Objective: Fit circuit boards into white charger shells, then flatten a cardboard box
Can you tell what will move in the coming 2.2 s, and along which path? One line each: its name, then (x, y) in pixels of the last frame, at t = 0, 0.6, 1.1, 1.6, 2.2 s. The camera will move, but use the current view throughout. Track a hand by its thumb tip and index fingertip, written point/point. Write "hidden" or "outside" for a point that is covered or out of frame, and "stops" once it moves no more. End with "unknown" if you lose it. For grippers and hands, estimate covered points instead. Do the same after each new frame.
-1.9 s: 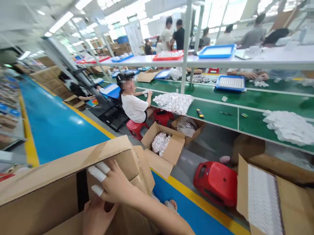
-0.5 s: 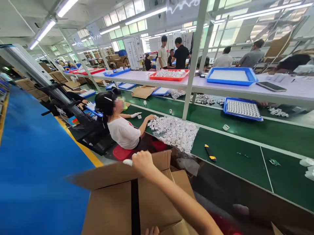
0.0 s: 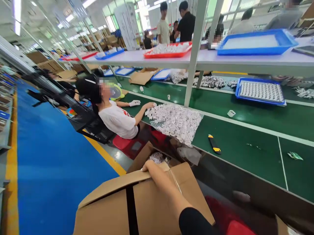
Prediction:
large brown cardboard box: (129, 198) (133, 199) (144, 213) (141, 196) (140, 199)
yellow and black utility knife: (214, 144) (212, 141) (220, 184) (211, 214) (189, 205)

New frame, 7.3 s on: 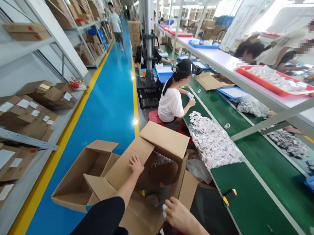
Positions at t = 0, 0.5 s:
large brown cardboard box: (147, 173) (138, 189)
left hand: (144, 167)/(141, 158) (117, 167)/(118, 163)
right hand: (163, 217)/(168, 218) (169, 208)/(172, 211)

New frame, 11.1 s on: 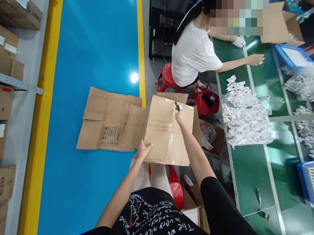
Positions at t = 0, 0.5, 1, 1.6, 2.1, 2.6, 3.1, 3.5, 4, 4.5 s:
yellow and black utility knife: (177, 108) (176, 107) (176, 111) (177, 115) (173, 139) (171, 165) (175, 143) (175, 143) (173, 158) (170, 171)

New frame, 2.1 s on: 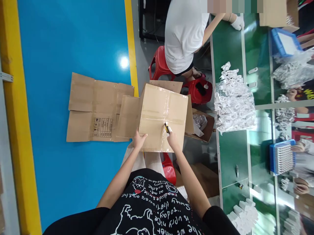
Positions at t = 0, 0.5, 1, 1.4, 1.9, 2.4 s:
yellow and black utility knife: (167, 129) (165, 153) (169, 133) (169, 132) (167, 146) (164, 157)
right hand: (164, 134)/(166, 134) (164, 160)/(166, 161) (166, 141)/(166, 141) (164, 137)/(166, 138) (167, 153)/(166, 152) (160, 163)/(163, 163)

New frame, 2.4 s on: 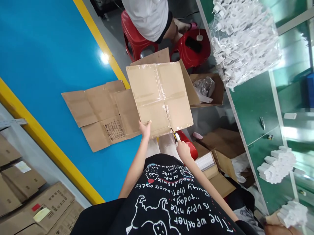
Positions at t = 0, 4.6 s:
brown cardboard box with clear tape: (160, 99) (146, 93)
yellow and black utility knife: (175, 138) (248, 108)
left hand: (147, 119)/(142, 117) (166, 105)/(162, 102)
right hand: (173, 144)/(177, 144) (179, 106)/(177, 96)

